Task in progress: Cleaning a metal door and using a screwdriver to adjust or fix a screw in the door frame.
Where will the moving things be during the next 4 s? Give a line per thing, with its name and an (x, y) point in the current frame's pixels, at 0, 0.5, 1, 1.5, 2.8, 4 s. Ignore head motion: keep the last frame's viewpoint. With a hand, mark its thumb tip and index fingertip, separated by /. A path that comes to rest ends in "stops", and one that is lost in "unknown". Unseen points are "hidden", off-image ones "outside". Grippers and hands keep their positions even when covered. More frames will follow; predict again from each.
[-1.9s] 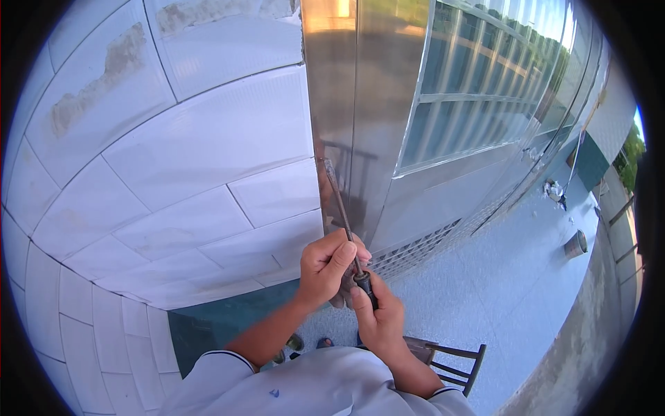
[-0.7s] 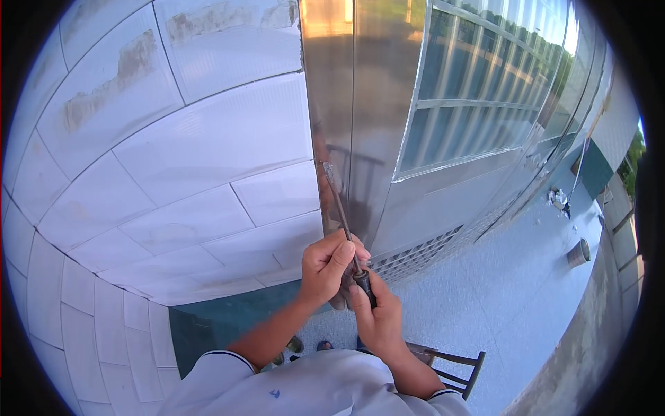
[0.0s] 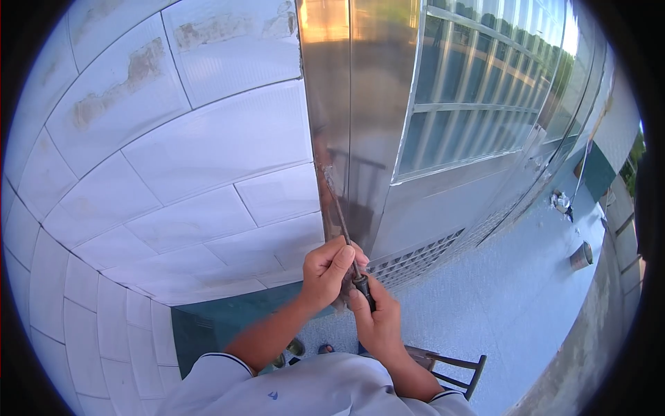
long black-handled screwdriver: (347, 240) (347, 235) (344, 239) (429, 236) (357, 242) (353, 246)
gray-brown cleaning cloth: (342, 300) (339, 297) (339, 297) (328, 222) (328, 324) (339, 298)
left hand: (351, 249)/(362, 262) (347, 245)/(360, 257) (347, 247)/(359, 260) (346, 192)/(356, 182) (356, 251)/(365, 247) (357, 254)/(372, 246)
right hand: (354, 293)/(360, 273) (353, 291)/(356, 272) (352, 290)/(358, 271) (404, 281)/(394, 266) (363, 291)/(360, 274) (355, 298)/(357, 282)

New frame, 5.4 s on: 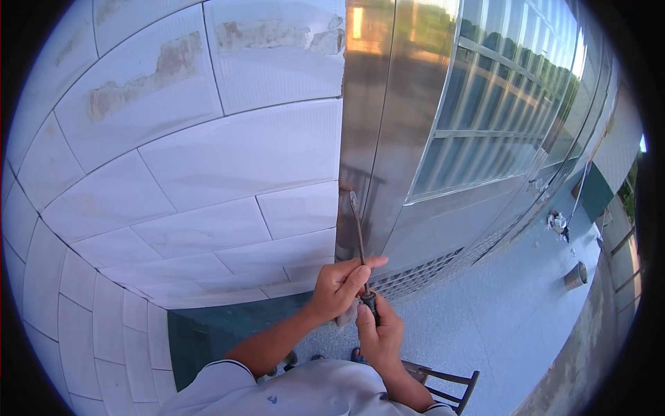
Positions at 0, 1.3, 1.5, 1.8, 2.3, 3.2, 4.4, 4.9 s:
long black-handled screwdriver: (363, 261) (363, 256) (362, 255) (361, 253) (363, 258) (363, 257) (413, 262) (432, 269)
gray-brown cleaning cloth: (347, 315) (350, 316) (350, 315) (349, 315) (351, 316) (354, 318) (371, 276) (354, 283)
left hand: (366, 266)/(381, 259) (367, 266)/(382, 258) (366, 265)/(381, 256) (366, 264)/(381, 256) (368, 267)/(382, 259) (368, 264)/(381, 259) (376, 196)/(416, 179) (385, 216)/(413, 204)
right hand: (363, 307)/(362, 290) (363, 306)/(366, 288) (363, 305)/(366, 286) (363, 305)/(366, 287) (363, 305)/(365, 289) (365, 303)/(367, 285) (395, 290)/(387, 281) (414, 294)/(406, 297)

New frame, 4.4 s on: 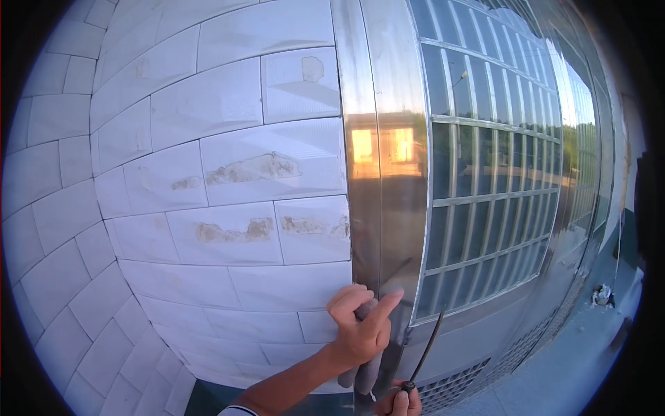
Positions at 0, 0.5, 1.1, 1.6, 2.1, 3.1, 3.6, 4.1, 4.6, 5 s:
long black-handled screwdriver: (419, 366) (437, 371) (448, 378) (457, 400) outside outside outside outside outside outside
gray-brown cleaning cloth: (364, 364) (360, 378) (386, 310) outside outside (375, 360) outside outside outside outside
left hand: (375, 310)/(397, 295) (392, 328)/(412, 317) (427, 227)/(461, 207) outside outside (374, 370)/(388, 366) outside outside outside outside
right hand: (400, 389)/(395, 381) (419, 393)/(411, 396) (431, 398)/(421, 404) outside/(427, 412) outside outside outside outside outside outside

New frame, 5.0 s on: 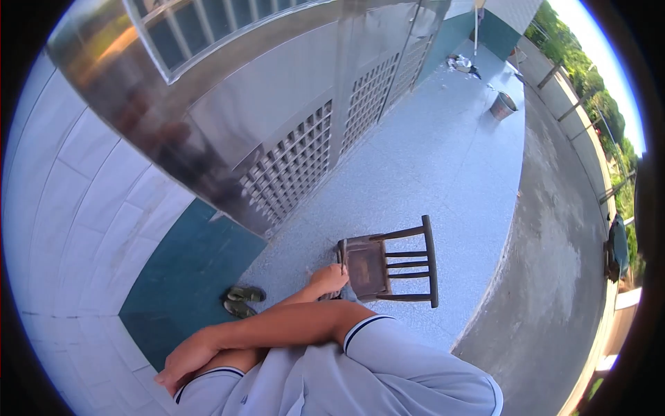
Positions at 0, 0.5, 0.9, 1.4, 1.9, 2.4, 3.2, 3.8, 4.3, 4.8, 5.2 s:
long black-handled screwdriver: (343, 268) (364, 305) (370, 313) (376, 305) (354, 373) (358, 373) (395, 285) (358, 295) (319, 308) (328, 304) (408, 336)
gray-brown cleaning cloth: (332, 293) (349, 306) (361, 315) (374, 324) (366, 377) (373, 373) (400, 274) (388, 294) (337, 304) (347, 307) (426, 341)
dark wooden chair: (384, 267) (384, 267) (384, 267) (384, 267) (386, 254) (397, 268) (467, 300) (481, 297) (480, 302) (481, 300) (410, 290)
left hand: (345, 272)/(341, 276) (360, 314)/(357, 310) (366, 321)/(363, 318) (381, 313)/(380, 316) (350, 369)/(353, 365) (360, 365)/(364, 363) (395, 277)/(394, 278) (358, 299)/(365, 299) (323, 298)/(331, 296) (332, 298)/(339, 295) (413, 333)/(430, 310)
right hand: (160, 387)/(188, 398) (188, 414)/outside (219, 403)/(237, 404) (326, 388)/(331, 386) (422, 274)/(422, 275) (419, 257)/(408, 260) (551, 296)/(525, 286) (543, 307)/(521, 292) (542, 322)/(522, 305) (535, 328)/(517, 310) (437, 320)/(426, 307)

